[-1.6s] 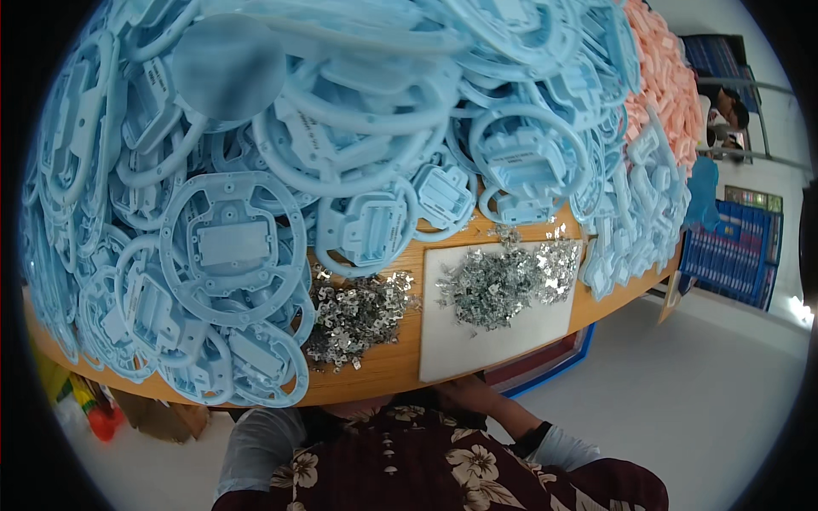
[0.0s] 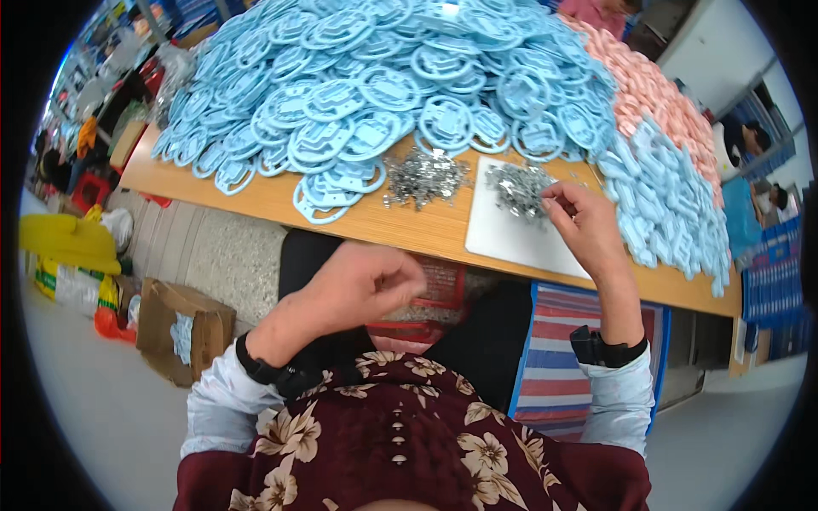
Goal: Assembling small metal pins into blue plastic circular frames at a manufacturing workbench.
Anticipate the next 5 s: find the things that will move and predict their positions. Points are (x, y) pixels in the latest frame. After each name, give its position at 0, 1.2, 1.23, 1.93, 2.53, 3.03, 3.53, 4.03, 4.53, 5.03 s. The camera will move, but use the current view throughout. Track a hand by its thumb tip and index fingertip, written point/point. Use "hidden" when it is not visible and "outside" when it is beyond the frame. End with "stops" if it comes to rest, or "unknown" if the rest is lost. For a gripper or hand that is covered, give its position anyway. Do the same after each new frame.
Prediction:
light blue circular plastic frame: (521, 96) (530, 94) (528, 97) (477, 283) (493, 264) (482, 250) (481, 245) (488, 264) stops
small metal contact clip: hidden hidden hidden (547, 235) (549, 246) (505, 271) (506, 265) (519, 275) (528, 269) (519, 262)
left hand: (412, 290)/(411, 279) (464, 209)/(470, 188) (463, 206)/(469, 185) (484, 241)/(494, 241) (495, 226)/(506, 223) (478, 212)/(488, 204) (467, 211)/(480, 216) (485, 236)/(493, 223) (495, 246)/(499, 237) (494, 247)/(498, 233)
right hand: (552, 206)/(553, 201) (559, 91)/(559, 98) (562, 93)/(560, 101) (547, 241)/(551, 233) (557, 249)/(549, 246) (511, 272)/(504, 270) (512, 264)/(505, 261) (524, 275)/(521, 271) (536, 272)/(537, 275) (530, 267)/(531, 256)

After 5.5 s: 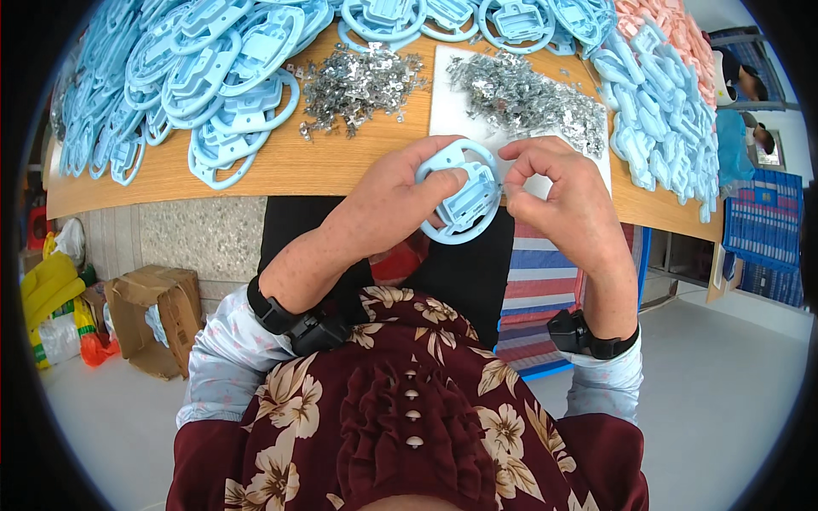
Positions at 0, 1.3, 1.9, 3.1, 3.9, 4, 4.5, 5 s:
light blue circular plastic frame: (459, 193) (460, 189) (461, 221) (397, 207) (439, 241) (446, 231) (475, 223) (535, 222)
small metal contact clip: hidden hidden hidden hidden hidden hidden (581, 155) (564, 181)
left hand: (465, 179)/(471, 150) (465, 168)/(478, 151) (458, 195)/(475, 151) (409, 170)/(449, 199) (423, 204)/(454, 181) (431, 195)/(453, 168) (474, 172)/(481, 162) (565, 183)/(550, 183)
right hand: (514, 192)/(515, 173) (507, 186)/(510, 173) (492, 188)/(474, 199) (455, 201)/(450, 183) (583, 178)/(586, 171) (594, 172)/(599, 166) (588, 166)/(584, 166) (575, 187)/(566, 179)

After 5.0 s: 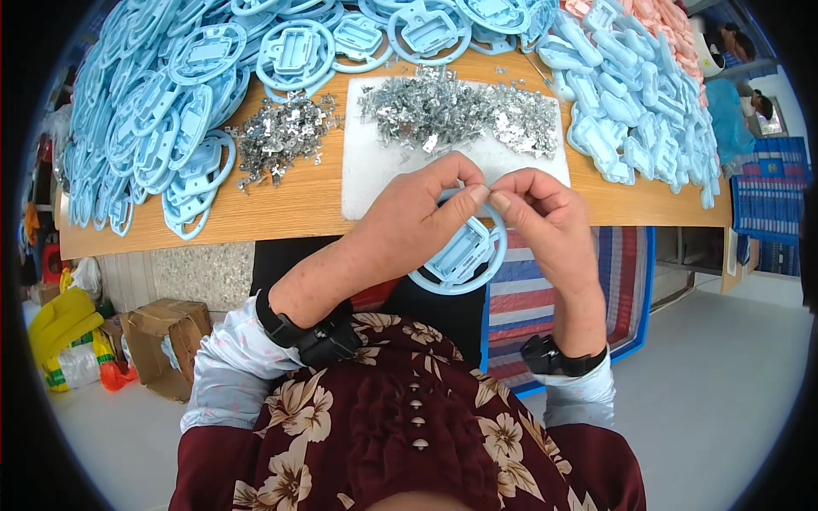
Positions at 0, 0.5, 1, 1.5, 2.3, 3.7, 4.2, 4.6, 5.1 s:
light blue circular plastic frame: (456, 244) (412, 235) (377, 248) (387, 247) (390, 209) (387, 209) (388, 211) (397, 215) (432, 209)
small metal contact clip: (488, 194) (435, 212) (394, 219) hidden hidden hidden hidden hidden hidden
thin metal pin tool: (537, 70) (537, 70) (537, 70) (537, 70) (537, 70) (541, 80) (370, 181) (391, 166) (404, 175)
left hand: (484, 197)/(473, 200) (403, 183)/(422, 179) (369, 194)/(389, 191) (378, 194)/(397, 189) (373, 162)/(397, 160) (371, 160)/(395, 159) (372, 161)/(397, 159) (380, 159)/(405, 157) (416, 161)/(424, 171)
right hand: (500, 199)/(495, 191) (442, 217)/(447, 211) (402, 221)/(410, 220) (404, 221)/(414, 225) (424, 211)/(406, 172) (540, 93)/(546, 92) (391, 185)/(394, 176) (406, 183)/(403, 163) (494, 197)/(489, 183)

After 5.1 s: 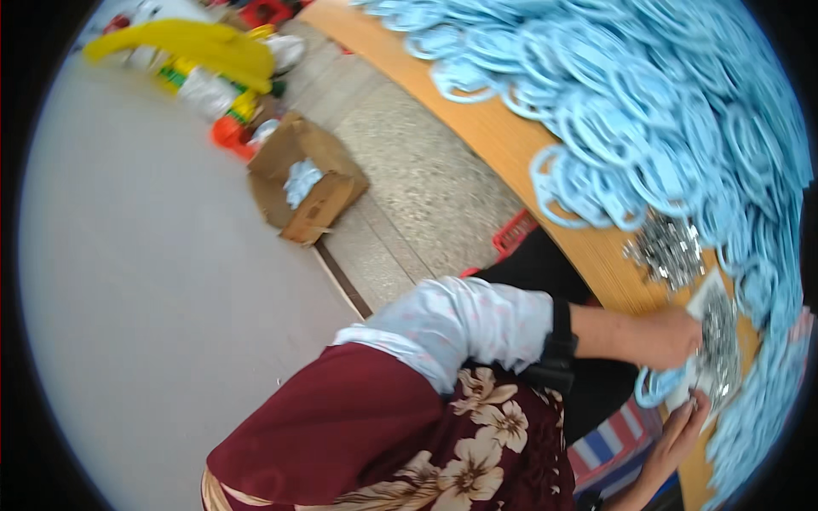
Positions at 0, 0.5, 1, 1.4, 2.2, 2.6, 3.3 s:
thin metal pin tool: (690, 362) (686, 373) (678, 377) (679, 371) (698, 397) (697, 405) (688, 401)
left hand: (687, 346)/(680, 351) (688, 331)/(692, 331) (685, 333)/(686, 337) (685, 335)/(687, 335) (685, 334)/(689, 343) (667, 372)/(687, 362) (670, 358)/(669, 382)
right hand: (688, 407)/(690, 393) (678, 391)/(686, 376) (671, 393)/(680, 377) (677, 390)/(681, 376) (690, 398)/(694, 388) (688, 397)/(686, 378) (672, 382)/(678, 372)

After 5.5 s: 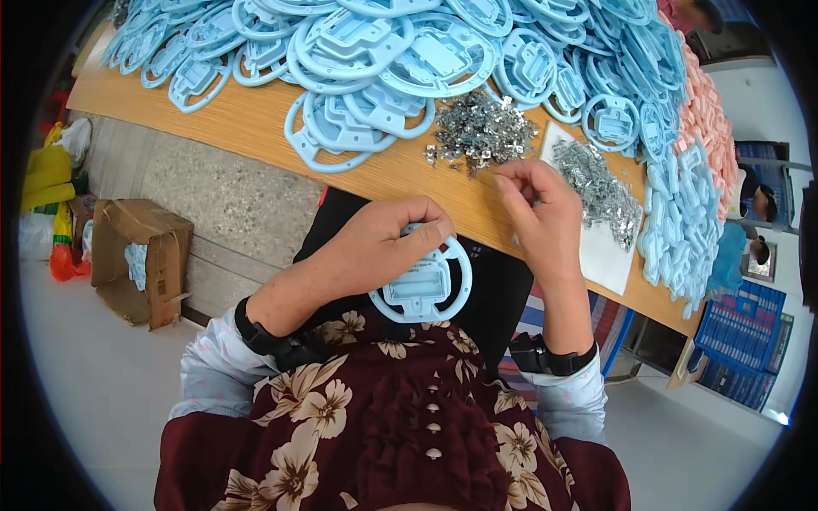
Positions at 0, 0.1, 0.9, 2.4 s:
light blue circular plastic frame: (419, 273) (421, 277) (429, 277) (486, 248)
thin metal pin tool: (527, 190) (524, 179) (520, 163) hidden
small metal contact clip: hidden hidden (504, 163) (541, 211)
left hand: (445, 233)/(443, 243) (446, 232)/(445, 242) (454, 238)/(450, 246) (507, 206)/(509, 206)
right hand: (501, 186)/(503, 175) (515, 181)/(517, 171) (517, 171)/(523, 171) (549, 218)/(536, 213)

